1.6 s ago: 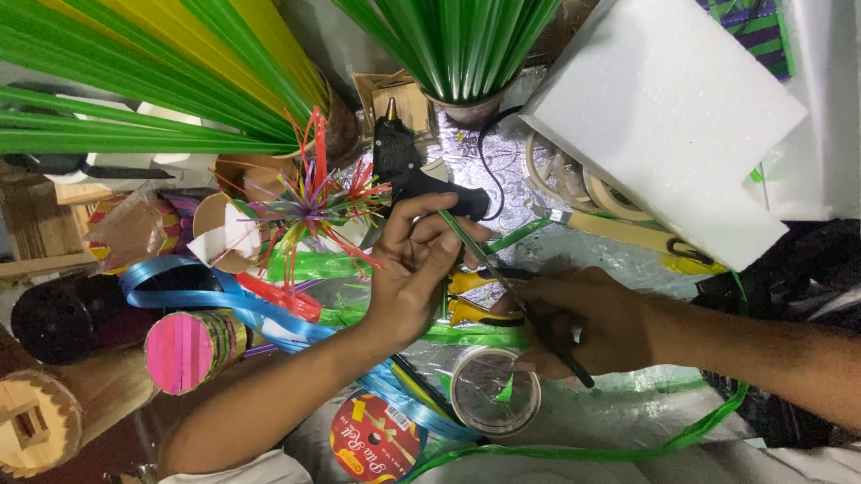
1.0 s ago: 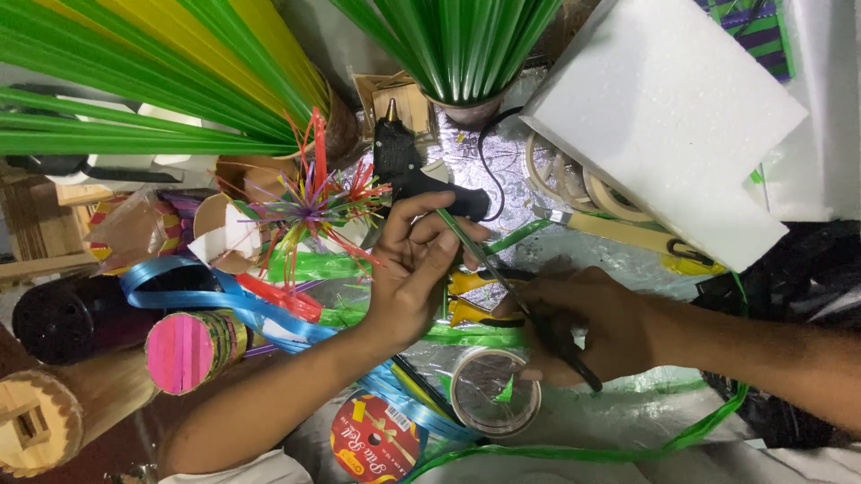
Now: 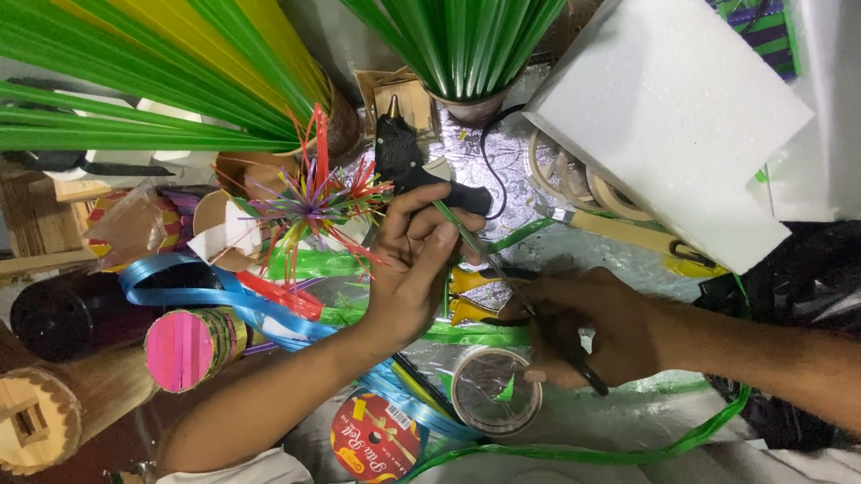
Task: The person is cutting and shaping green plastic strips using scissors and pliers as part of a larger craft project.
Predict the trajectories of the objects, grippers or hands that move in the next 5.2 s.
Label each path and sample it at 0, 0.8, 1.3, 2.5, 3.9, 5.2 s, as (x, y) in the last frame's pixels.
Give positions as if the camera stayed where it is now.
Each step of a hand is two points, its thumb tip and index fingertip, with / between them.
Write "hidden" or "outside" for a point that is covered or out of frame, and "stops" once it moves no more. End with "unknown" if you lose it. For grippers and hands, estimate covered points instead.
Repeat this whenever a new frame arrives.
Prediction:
black-handled scissors: (533, 313) (538, 307) (535, 307) (569, 260) (613, 243) (571, 268)
short green plastic strip: (452, 221) (488, 252) (491, 255) (494, 259) (525, 292) (510, 288)
left hand: (449, 231)/(448, 191) (475, 247)/(487, 225) (478, 246)/(493, 232) (495, 270)/(502, 264) (511, 291)/(517, 286) (506, 290)/(513, 274)
right hand: (528, 375)/(502, 316) (531, 366)/(505, 305) (524, 366)/(505, 300) (527, 295)/(530, 237) (540, 299)/(552, 259) (535, 301)/(534, 265)

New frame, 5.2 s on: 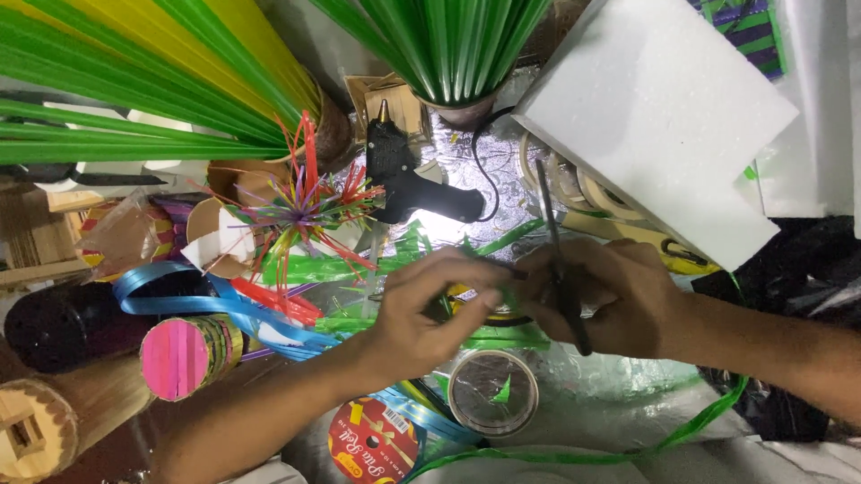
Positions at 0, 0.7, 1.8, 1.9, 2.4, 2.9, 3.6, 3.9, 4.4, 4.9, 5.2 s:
black-handled scissors: (561, 269) (527, 275) (496, 290) (493, 294) (561, 296) (572, 265) (608, 241) stops
yellow-handled pliers: (475, 302) (475, 302) (475, 302) (475, 302) (475, 302) (475, 302) (475, 302) (480, 302) (594, 328) (567, 294) (568, 290)
short green plastic strip: (503, 289) (492, 268) (499, 262) (504, 271) (500, 270) (503, 297) (476, 365) (499, 348) (498, 292) (497, 279) (496, 279)
left hand: (498, 292)/(505, 276) (475, 263)/(474, 253) (481, 275)/(484, 259) (487, 278)/(490, 263) (488, 275)/(495, 268) (491, 290)/(512, 300) (433, 346)/(453, 365) (454, 347)/(479, 351) (465, 301)/(475, 301) (486, 293)/(484, 283) (496, 290)/(501, 272)
right hand: (528, 302)/(526, 266) (522, 313)/(524, 254) (532, 301)/(522, 316) (535, 313)/(532, 323) (521, 274)/(513, 247) (518, 284)/(517, 295) (499, 334)/(485, 290) (482, 333)/(489, 318) (549, 351)/(559, 324) (517, 284)/(517, 266) (510, 283)/(518, 265)

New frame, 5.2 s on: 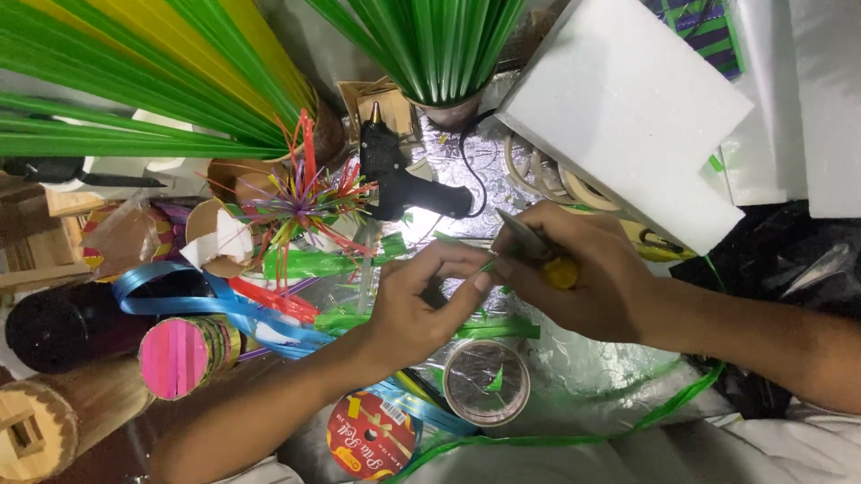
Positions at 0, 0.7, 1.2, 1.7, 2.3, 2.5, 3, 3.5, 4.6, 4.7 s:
yellow-handled pliers: (550, 263) (554, 264) (545, 270) (552, 271) (521, 280) (520, 275) (526, 275) (538, 277) (521, 285) (511, 298)
short green plastic strip: (487, 266) (492, 282) (490, 276) (489, 256) (475, 276) (465, 266) (481, 273) (473, 266) (451, 246) (463, 270)
left hand: (487, 276)/(491, 259) (488, 290)/(482, 269) (482, 278)/(490, 275) (468, 271)/(482, 262) (452, 277)/(466, 279) (459, 281)/(477, 264) (465, 267)/(468, 259) (467, 265)/(467, 253) (435, 255)/(431, 252) (451, 283)/(450, 278)
right hand: (500, 269)/(507, 252) (506, 286)/(504, 278) (498, 276)/(503, 274) (505, 276)/(503, 271) (500, 303)/(484, 267) (500, 286)/(491, 265) (500, 293)/(492, 263) (503, 283)/(489, 262) (497, 303)/(502, 282) (492, 309)/(508, 306)

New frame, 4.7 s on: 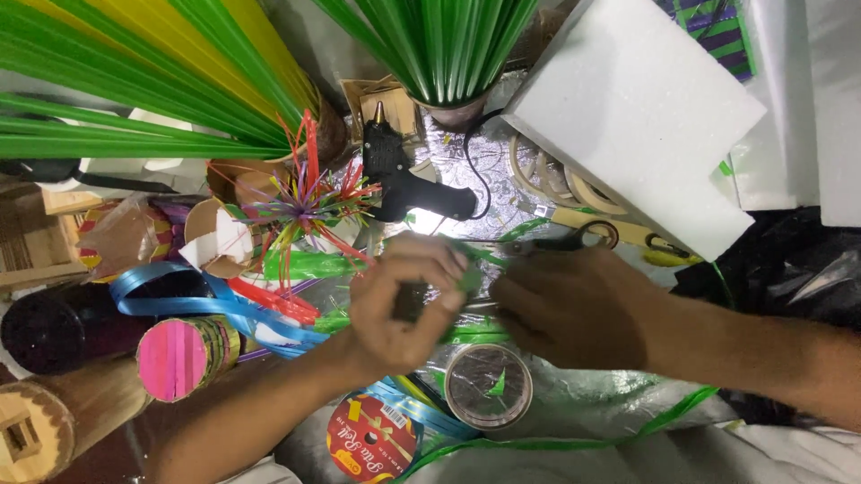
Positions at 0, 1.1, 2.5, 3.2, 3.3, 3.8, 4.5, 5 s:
yellow-handled pliers: (518, 307) (559, 293) (544, 261) (546, 250) (548, 250) (544, 254) (551, 239) (541, 254)
short green plastic strip: (467, 276) (437, 230) (446, 233) (440, 224) (443, 224) (442, 238) (448, 242) (453, 293)
white foam board: (632, 120) (632, 120) (632, 120) (632, 120) (632, 120) (632, 120) (632, 120) (615, 139)
left hand: (455, 288)/(453, 283) (429, 251)/(424, 249) (437, 251)/(431, 242) (441, 243)/(436, 241) (443, 243)/(436, 245) (446, 251)/(435, 261) (451, 261)/(450, 255) (449, 301)/(453, 292)
right hand: (496, 314)/(512, 311) (569, 336)/(592, 329) (544, 292)/(581, 289) (553, 279)/(590, 273) (544, 280)/(585, 277) (552, 265)/(585, 277) (567, 252)/(591, 250) (537, 278)/(579, 278)

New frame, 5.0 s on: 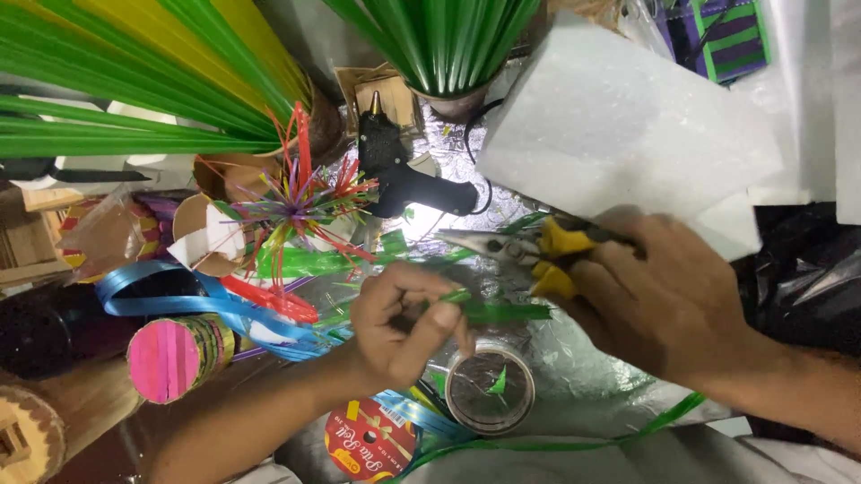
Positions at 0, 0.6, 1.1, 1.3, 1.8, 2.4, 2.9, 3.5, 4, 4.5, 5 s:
black-handled scissors: (548, 243) (548, 243) (548, 243) (528, 234) (558, 261) (566, 235) (573, 241) (571, 256) (579, 246) (569, 261) (572, 269)
yellow-handled pliers: (548, 257) (490, 302) (459, 307) stops
short green plastic strip: (455, 297) (521, 398) (501, 321) (496, 308) (481, 252) (500, 249) (498, 251) (498, 264) (507, 265) (499, 264) (504, 277)
white foam board: (627, 134) (630, 102) stops
left hand: (450, 305)/(454, 296) (493, 371)/(497, 377) (476, 327)/(478, 334) (493, 307)/(488, 295) (468, 267)/(467, 260) (492, 261)/(496, 239) (478, 256)/(484, 254) (486, 258)/(490, 256) (495, 273)/(496, 266) (490, 266)/(494, 262) (500, 274)/(493, 265)
right hand: (541, 279)/(585, 279) (500, 349)/(514, 333) (544, 265)/(528, 233) (551, 247)/(539, 233) (570, 288)/(543, 270) (502, 247)/(512, 247) (496, 269)/(498, 249) (502, 270)/(509, 262) (512, 255)/(533, 260) (504, 268)/(502, 270) (497, 275)/(525, 272)

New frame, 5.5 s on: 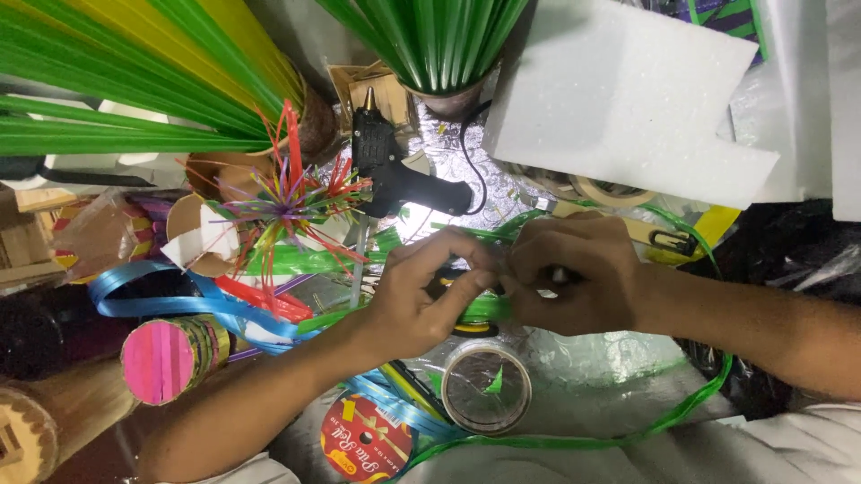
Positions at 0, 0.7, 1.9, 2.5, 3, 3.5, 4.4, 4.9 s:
black-handled scissors: (557, 277) (553, 279) (546, 277) (546, 270) (561, 242) (547, 255) (547, 263) (550, 263)
short green plastic strip: (499, 276) (490, 274) (483, 284) (485, 274) (490, 242) (477, 239) (482, 255) (479, 256)
left hand: (488, 267)/(491, 270) (481, 267)/(484, 268) (476, 273)/(484, 273) (475, 267)/(483, 269) (481, 266)/(476, 251) (446, 242)/(455, 232) (470, 253)/(471, 237) (468, 247)/(465, 232)
right hand: (496, 267)/(525, 283) (494, 273)/(507, 288) (480, 286)/(480, 286) (481, 284)/(483, 281) (502, 246)/(523, 249) (523, 251)/(487, 225) (500, 251)/(471, 241) (503, 246)/(473, 238)

